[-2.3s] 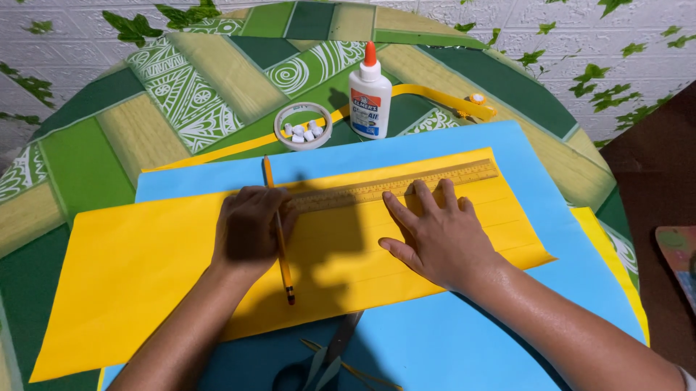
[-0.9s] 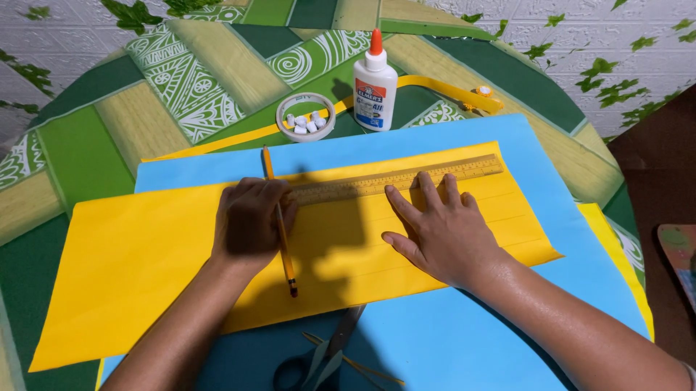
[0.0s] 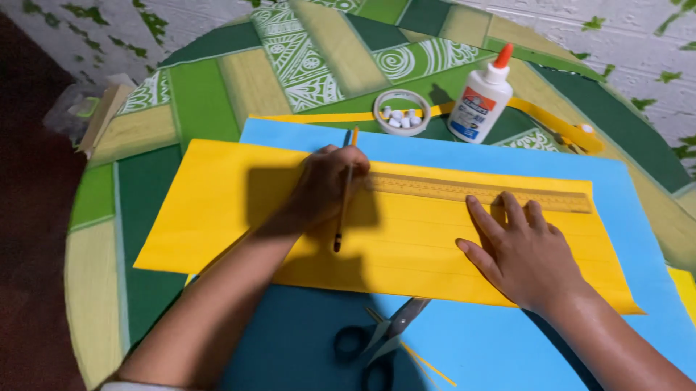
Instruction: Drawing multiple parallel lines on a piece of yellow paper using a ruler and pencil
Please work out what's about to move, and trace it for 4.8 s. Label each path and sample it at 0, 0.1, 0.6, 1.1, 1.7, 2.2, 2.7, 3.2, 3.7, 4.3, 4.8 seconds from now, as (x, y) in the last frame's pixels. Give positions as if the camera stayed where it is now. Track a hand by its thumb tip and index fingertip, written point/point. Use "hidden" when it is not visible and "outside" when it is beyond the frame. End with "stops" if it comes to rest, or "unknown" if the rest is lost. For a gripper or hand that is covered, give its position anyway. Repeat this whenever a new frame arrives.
left hand: (362, 173)/(363, 174) (357, 178)/(364, 172) (351, 183)/(361, 174) (353, 183)/(358, 176) (366, 190)/(366, 170) (371, 186)/(370, 176) (370, 189)/(372, 179) (369, 189)/(371, 179) (377, 184)/(371, 177) (364, 190)/(368, 176) (380, 186)/(370, 177)
right hand: (464, 247)/(472, 198) (463, 248)/(472, 199) (463, 247)/(473, 202) (463, 247)/(474, 203) (464, 247)/(474, 203) (465, 241)/(473, 204) (463, 240)/(472, 203) (464, 240)/(471, 204) (465, 239)/(471, 205) (451, 248)/(461, 195) (445, 245)/(455, 199)

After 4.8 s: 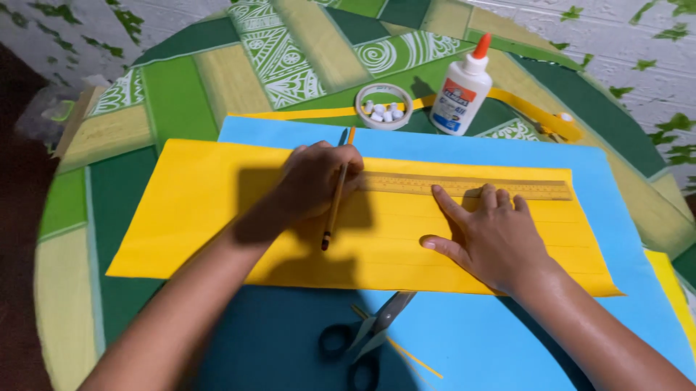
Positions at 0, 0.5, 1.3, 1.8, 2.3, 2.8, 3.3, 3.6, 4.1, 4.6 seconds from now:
yellow pencil: (339, 187) (532, 120) (556, 145) (562, 147) (567, 145) (524, 134) (440, 127) (390, 122) (358, 121) (349, 127)
transparent orange ruler: (463, 186) (459, 189) (436, 190) (433, 188) (431, 189) (463, 190) stops
left hand: (362, 181)/(352, 172) (563, 133)/(547, 154) (578, 162)/(570, 162) (575, 161)/(571, 164) (571, 161)/(566, 165) (527, 161)/(517, 165) (443, 158)/(435, 161) (394, 149)/(391, 153) (362, 145)/(358, 152) (359, 156)/(356, 157)
right hand: (429, 238)/(438, 191) (424, 238)/(437, 193) (431, 240)/(467, 222) (433, 234)/(466, 223) (432, 234)/(467, 227) (422, 238)/(441, 199) (426, 240)/(439, 192) stops

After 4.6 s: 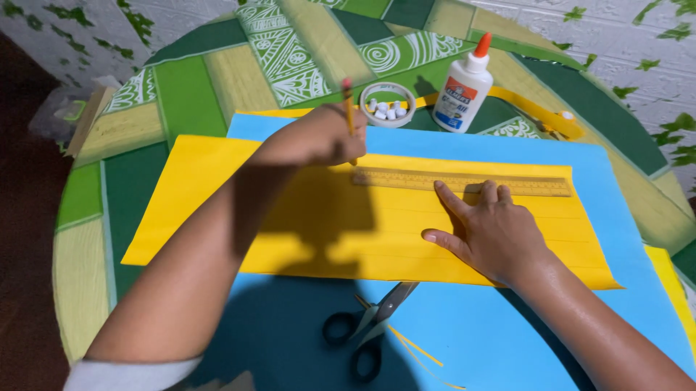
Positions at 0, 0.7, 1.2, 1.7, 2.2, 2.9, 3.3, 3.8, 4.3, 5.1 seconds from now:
yellow pencil: (351, 122) (277, 205) (255, 185) (265, 189) (273, 196) (278, 205) (304, 215) stops
transparent orange ruler: (461, 182) (394, 176) (402, 178) (402, 178) (402, 178) (420, 200) (417, 194) (414, 175) (397, 197) (402, 216)
long yellow paper sheet with pencil lines: (372, 215) (372, 215) (356, 214) (433, 211) (451, 215) (487, 222) (487, 222) (482, 200) stops
left hand: (361, 149)/(358, 151) (300, 191)/(303, 170) (271, 184)/(267, 156) (284, 190)/(278, 163) (294, 189)/(292, 167) (296, 196)/(296, 180) (319, 205)/(324, 184) (326, 219)/(321, 184) (322, 226)/(325, 185) (325, 225)/(317, 192)
right hand: (427, 232)/(441, 186) (471, 206)/(480, 158) (573, 214)/(577, 183) (633, 202)/(636, 186) unknown

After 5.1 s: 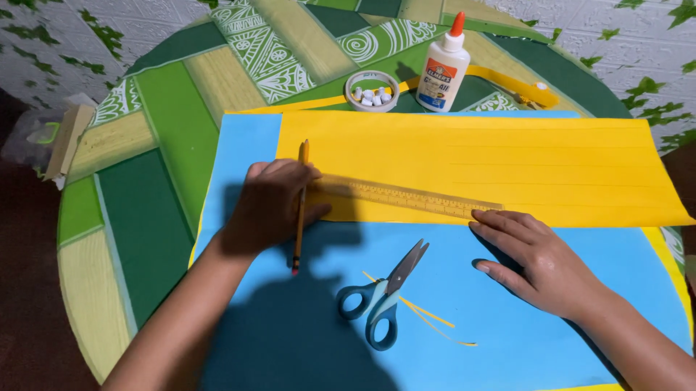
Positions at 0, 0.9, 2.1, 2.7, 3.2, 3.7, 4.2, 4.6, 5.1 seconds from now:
yellow pencil: (301, 206) (266, 262) (266, 253) (262, 256) (262, 257) (260, 257) (269, 251) (272, 250) (265, 251)
transparent orange ruler: (398, 197) (392, 214) stops
left hand: (326, 214)/(315, 183) (287, 243)/(286, 222) (276, 235)/(282, 220) (270, 242)/(280, 220) (271, 243)/(278, 224) (270, 243)/(281, 224) (276, 234)/(280, 222) (276, 236)/(273, 225) (273, 235)/(281, 218)
right hand: (480, 268)/(469, 225) (476, 271)/(470, 227) (478, 271)/(472, 228) (477, 271)/(472, 227) (477, 273)/(474, 230) (504, 254)/(486, 225) (485, 270)/(473, 225) (470, 276)/(461, 221) (446, 282)/(442, 222)

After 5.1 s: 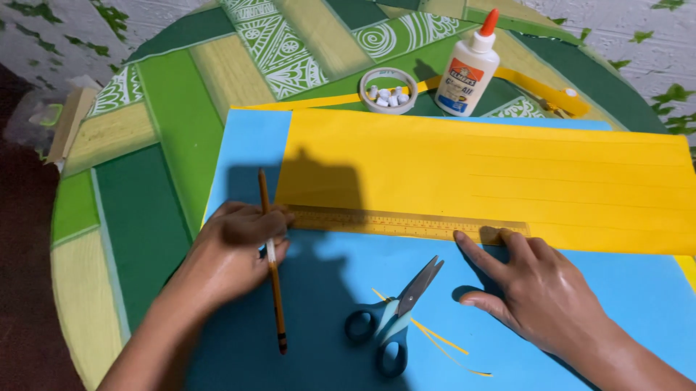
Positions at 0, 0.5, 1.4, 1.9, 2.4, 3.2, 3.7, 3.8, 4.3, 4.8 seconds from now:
yellow pencil: (272, 260) (268, 260) (269, 261) (269, 260) (268, 261) (275, 259) (297, 232) (345, 200) (497, 161) (502, 169)
transparent orange ruler: (405, 225) (406, 224) (406, 223) (406, 224) (405, 223) (407, 224) (406, 225) (406, 226) (392, 223) (371, 222)
left hand: (281, 243)/(290, 225) (276, 245)/(284, 229) (276, 245)/(283, 230) (279, 244)/(284, 226) (277, 245)/(284, 226) (285, 246)/(280, 232) (345, 205)/(331, 199) (394, 196)/(378, 207) (530, 174)/(519, 194) (531, 181)/(517, 201)
right hand: (462, 301)/(461, 236) (452, 300)/(460, 234) (453, 300)/(459, 237) (452, 299)/(458, 235) (449, 300)/(459, 235) (410, 304)/(416, 221) (395, 312)/(405, 223) (396, 313)/(404, 222) (389, 310)/(416, 236) (388, 307)/(419, 238)

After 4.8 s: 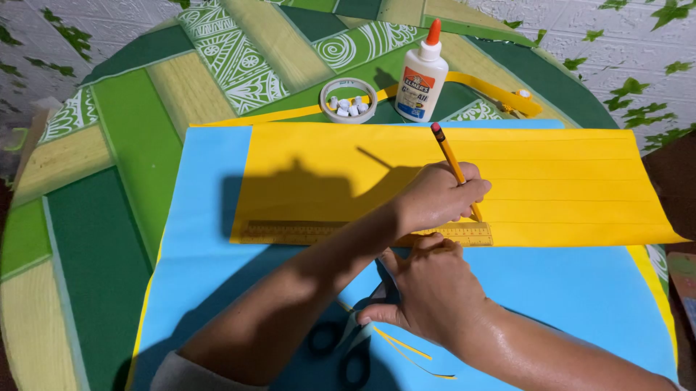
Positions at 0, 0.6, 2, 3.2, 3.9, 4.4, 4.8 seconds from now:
yellow pencil: (458, 173) (446, 172) (217, 169) (234, 225) (226, 206) (239, 205) (239, 204)
transparent orange ruler: (337, 232) (382, 234) (371, 232) (368, 214) (372, 210) (377, 205) (378, 206)
left hand: (485, 183)/(475, 204) (460, 191)/(439, 198) (242, 190)/(231, 205) (262, 226)/(259, 205) (252, 206)/(244, 194) (256, 208)/(250, 192) (254, 208)/(251, 193)
right hand: (358, 317)/(387, 245) (359, 322)/(374, 234) (368, 313)/(373, 226) (387, 307)/(404, 228) (485, 227)/(471, 201) (490, 223)/(482, 196) (489, 221)/(480, 194)

